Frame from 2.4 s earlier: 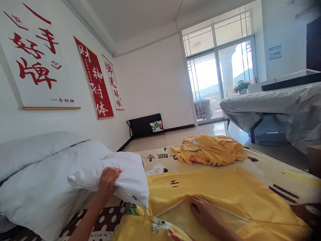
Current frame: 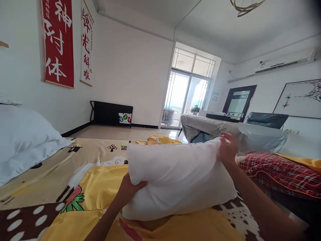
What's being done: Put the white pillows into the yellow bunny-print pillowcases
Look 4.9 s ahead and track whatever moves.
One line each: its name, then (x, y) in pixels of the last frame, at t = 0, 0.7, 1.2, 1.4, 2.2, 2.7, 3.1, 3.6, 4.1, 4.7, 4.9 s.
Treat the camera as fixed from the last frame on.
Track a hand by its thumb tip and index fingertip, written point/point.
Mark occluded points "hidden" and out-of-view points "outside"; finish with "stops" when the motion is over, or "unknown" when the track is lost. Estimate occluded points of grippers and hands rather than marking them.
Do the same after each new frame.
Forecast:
white pillow with navy stripe: (178, 179) (180, 175) (198, 180) (200, 179) (196, 171) (188, 168) (183, 164) (178, 164) stops
left hand: (146, 181)/(143, 174) (138, 182)/(134, 172) unknown
right hand: (219, 134)/(216, 132) (136, 162)/(142, 158) (142, 210)/(142, 180) (145, 208)/(142, 184) (140, 196)/(138, 181) (141, 193)/(138, 183) (142, 190)/(139, 180) (142, 189)/(138, 176) (139, 193)/(137, 175) (133, 196)/(135, 175) (131, 191)/(135, 175)

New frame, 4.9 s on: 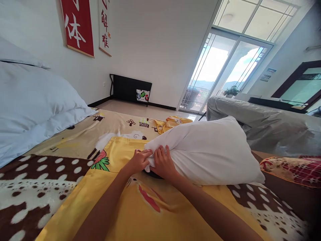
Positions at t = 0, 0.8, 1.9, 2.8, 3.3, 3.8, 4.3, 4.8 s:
white pillow with navy stripe: (207, 152) (202, 152) (200, 152) (199, 151) (200, 151) (204, 151) stops
left hand: (146, 160)/(155, 155) (145, 160)/(156, 154) (148, 163)/(154, 162) (144, 153)/(145, 155) (147, 159)/(150, 159) (147, 161)/(149, 162) (148, 163)/(150, 164) (152, 162)/(154, 164)
right hand: (149, 165)/(154, 151) (153, 166)/(157, 153) (155, 156)/(160, 148) (155, 152)/(159, 145) (159, 146)/(159, 145) (161, 144)/(160, 145) stops

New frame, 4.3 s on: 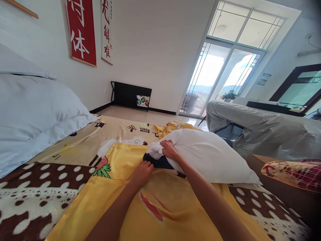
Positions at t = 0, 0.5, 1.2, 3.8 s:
white pillow with navy stripe: (205, 157) (205, 157) (203, 157) (218, 191)
left hand: (150, 170)/(151, 171) (154, 168)/(156, 170) (155, 169)/(153, 173) (147, 178)/(151, 172)
right hand: (163, 149)/(162, 150) (163, 150)/(161, 151) (160, 161)/(161, 151) (171, 161)/(168, 161)

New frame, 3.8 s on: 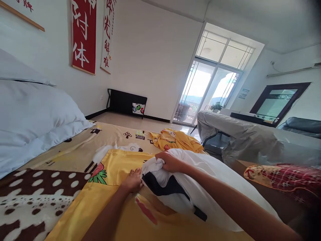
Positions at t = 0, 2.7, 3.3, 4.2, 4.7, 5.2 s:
white pillow with navy stripe: (203, 189) (201, 190) (181, 190) (179, 190) (175, 192) (170, 192)
yellow bunny-print pillowcase: (143, 213) (142, 208) (101, 214) stops
left hand: (141, 184)/(145, 177) (142, 173)/(147, 170) (135, 164)/(144, 157) (125, 163)/(128, 169) (121, 199)/(112, 206) (114, 153)/(110, 162)
right hand: (164, 164)/(162, 164) (182, 132)/(182, 133) (153, 148)/(151, 147) (143, 158)/(145, 154) (142, 160)/(142, 157) (147, 153)/(148, 154)

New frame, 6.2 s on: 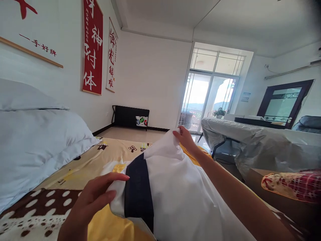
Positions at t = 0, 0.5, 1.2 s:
white pillow with navy stripe: (181, 197) (174, 198) (191, 204)
right hand: (174, 131)/(177, 133) (164, 127)/(166, 128) (142, 145)/(145, 144)

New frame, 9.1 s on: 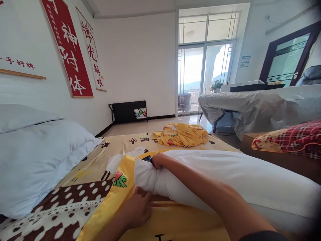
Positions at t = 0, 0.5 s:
yellow bunny-print pillowcase: (158, 218) (144, 208)
left hand: (148, 210)/(152, 204) (138, 173)/(133, 181)

